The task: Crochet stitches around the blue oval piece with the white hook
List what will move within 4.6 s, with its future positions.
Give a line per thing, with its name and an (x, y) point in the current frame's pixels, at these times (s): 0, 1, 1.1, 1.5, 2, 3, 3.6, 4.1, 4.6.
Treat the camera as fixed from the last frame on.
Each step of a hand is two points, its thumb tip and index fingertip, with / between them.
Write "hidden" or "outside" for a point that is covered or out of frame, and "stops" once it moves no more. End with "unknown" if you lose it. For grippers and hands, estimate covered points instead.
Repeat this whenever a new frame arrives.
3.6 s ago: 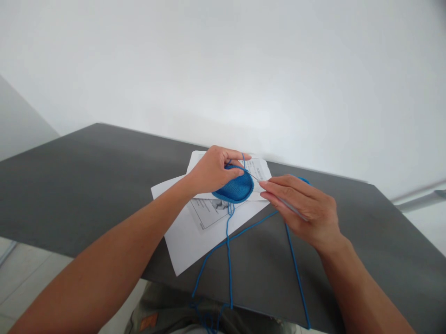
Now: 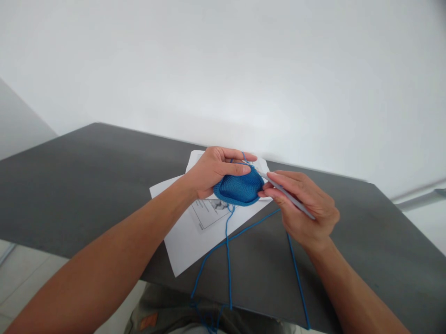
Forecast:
blue oval crochet piece: (239, 186) (226, 195) (226, 195) (223, 200) (220, 204) (229, 199) (246, 197) (245, 196) (241, 197)
white crochet hook: (284, 193) (287, 196) (287, 196) (288, 199) (289, 202) (283, 187) (285, 184) (287, 184) (292, 188)
left hand: (255, 171)/(257, 160) (243, 181)/(245, 176) (243, 183)/(245, 177) (241, 191)/(246, 184) (237, 195)/(243, 190) (248, 187)/(249, 182) (260, 188)/(259, 179) (257, 182)/(261, 169) (252, 183)/(258, 172)
right hand: (266, 191)/(269, 174) (268, 198)/(263, 186) (268, 198)/(263, 186) (270, 202)/(264, 191) (271, 207)/(264, 197) (275, 180)/(269, 178) (278, 175)/(275, 171) (275, 180)/(275, 172) (275, 185)/(275, 177)

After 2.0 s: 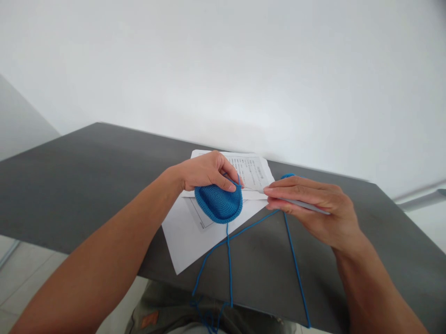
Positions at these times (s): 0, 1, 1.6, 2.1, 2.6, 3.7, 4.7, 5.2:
blue oval crochet piece: (220, 202) (229, 197) (246, 195) (245, 195) (241, 195) (243, 188) (254, 192) (252, 191)
white crochet hook: (289, 200) (282, 185) (285, 182) (286, 183) (291, 187) (290, 187) (283, 188) (283, 188)
left hand: (237, 194)/(243, 189) (248, 185)/(249, 181) (259, 186)/(259, 178) (256, 181)/(261, 168) (251, 182)/(258, 171) (248, 174)/(255, 163) (262, 177)/(264, 156) (256, 170)/(258, 148)
right hand: (271, 206)/(263, 195) (275, 178)/(269, 177) (277, 174)/(274, 170) (274, 178)/(274, 171) (275, 184)/(274, 176) (272, 183)/(269, 176) (266, 179)/(265, 170) (267, 177)/(267, 171)

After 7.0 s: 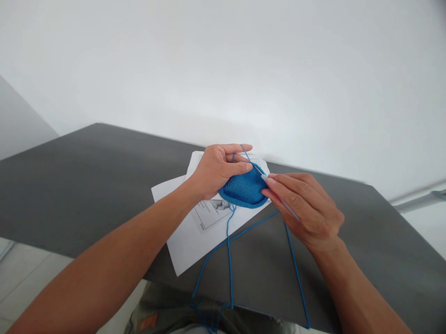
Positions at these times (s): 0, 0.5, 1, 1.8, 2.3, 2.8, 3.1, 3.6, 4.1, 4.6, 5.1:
white crochet hook: (277, 193) (259, 181) (282, 193) (275, 194) (280, 195) (282, 195) (269, 198) (281, 193) (268, 200) (278, 192) (290, 192)
left hand: (258, 169)/(255, 149) (246, 169)/(250, 151) (243, 171)/(251, 163) (260, 167)/(256, 150) (266, 168)/(264, 153) (262, 170)/(259, 150) (262, 166)/(262, 147) (264, 169)/(263, 146) (263, 167)/(263, 147) (262, 166)/(265, 147) (259, 172)/(260, 157)
right hand: (266, 193)/(263, 183) (268, 197)/(258, 188) (267, 191)/(264, 186) (261, 185)/(260, 175) (263, 193)/(268, 179) (267, 189)/(264, 176) (256, 190)/(257, 170) (265, 192)/(267, 175) (256, 191)/(253, 175) (262, 194)/(272, 170) (268, 190)/(274, 175)

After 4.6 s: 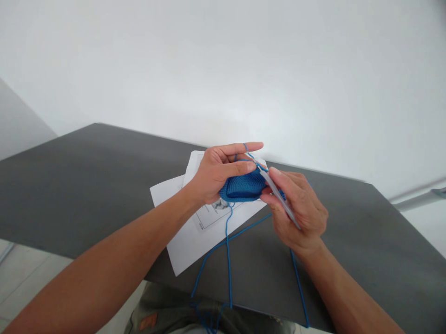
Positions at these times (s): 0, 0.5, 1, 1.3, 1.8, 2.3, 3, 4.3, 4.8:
blue oval crochet piece: (243, 186) (240, 189) (234, 191) (231, 194) (226, 197) (223, 197) (221, 199) (254, 194) (253, 192)
white crochet hook: (277, 193) (289, 193) (293, 190) (296, 191) (295, 194) (283, 197) (286, 198) (284, 180) (284, 181)
left hand: (261, 167)/(264, 147) (258, 172)/(259, 157) (253, 174)/(256, 163) (250, 176)/(254, 166) (247, 183)/(251, 173) (243, 185)/(246, 176) (241, 188)/(242, 183) (263, 179)/(258, 174) (259, 179)/(261, 168)
right hand: (261, 195)/(271, 170) (267, 190)/(273, 175) (274, 189)/(275, 176) (274, 190)/(275, 179) (272, 194)/(271, 183) (270, 200)/(264, 189) (272, 203)/(263, 192) (280, 173)/(275, 169) (278, 174)/(276, 168)

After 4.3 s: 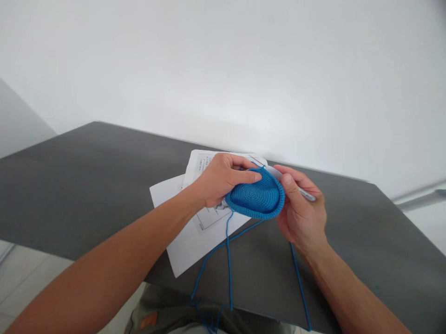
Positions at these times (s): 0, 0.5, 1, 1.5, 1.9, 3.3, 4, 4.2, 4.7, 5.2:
blue oval crochet piece: (256, 195) (255, 193) (252, 196) (249, 195) (247, 194) (254, 195) (253, 194) (252, 194) (249, 191) (242, 187)
white crochet hook: (287, 181) (288, 181) (292, 184) (296, 188) (302, 190) (283, 190) (286, 192) (286, 195) (281, 195) (262, 176)
left hand: (266, 180)/(260, 174) (262, 179)/(263, 168) (260, 181)/(262, 165) (255, 183)/(258, 166) (253, 182)/(256, 166) (257, 180)/(263, 164) (267, 170)/(257, 152) (269, 172)/(261, 154) (266, 169)/(261, 151) (256, 167)/(252, 149)
right hand: (283, 173)/(278, 169) (282, 174)/(279, 168) (276, 180)/(279, 171) (278, 183)/(277, 177) (280, 184)/(280, 178) (266, 183)/(264, 176) (270, 184)/(269, 175) (269, 187)/(268, 176) (267, 192)/(265, 179) (270, 193)/(259, 183)

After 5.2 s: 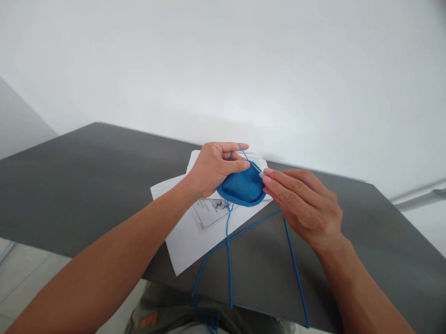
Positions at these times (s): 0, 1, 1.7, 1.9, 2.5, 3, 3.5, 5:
blue oval crochet piece: (241, 186) (234, 186) (245, 189) (245, 187) (244, 187) (234, 192) (228, 196) (251, 197)
white crochet hook: (261, 174) (285, 189) (273, 191) (273, 194) (286, 188) (293, 188) (294, 191) (282, 182)
left hand: (255, 166)/(251, 148) (246, 171)/(250, 161) (261, 170)/(257, 152) (265, 172)/(261, 153) (261, 170)/(261, 158) (251, 176)/(253, 168) (247, 182)/(246, 177) (266, 182)/(260, 173)
right hand: (269, 191)/(258, 181) (271, 186)/(268, 180) (262, 184)/(261, 174) (259, 189)/(259, 174) (267, 188)/(271, 173) (274, 190)/(275, 178) (276, 193)/(274, 183) (278, 174)/(274, 171)

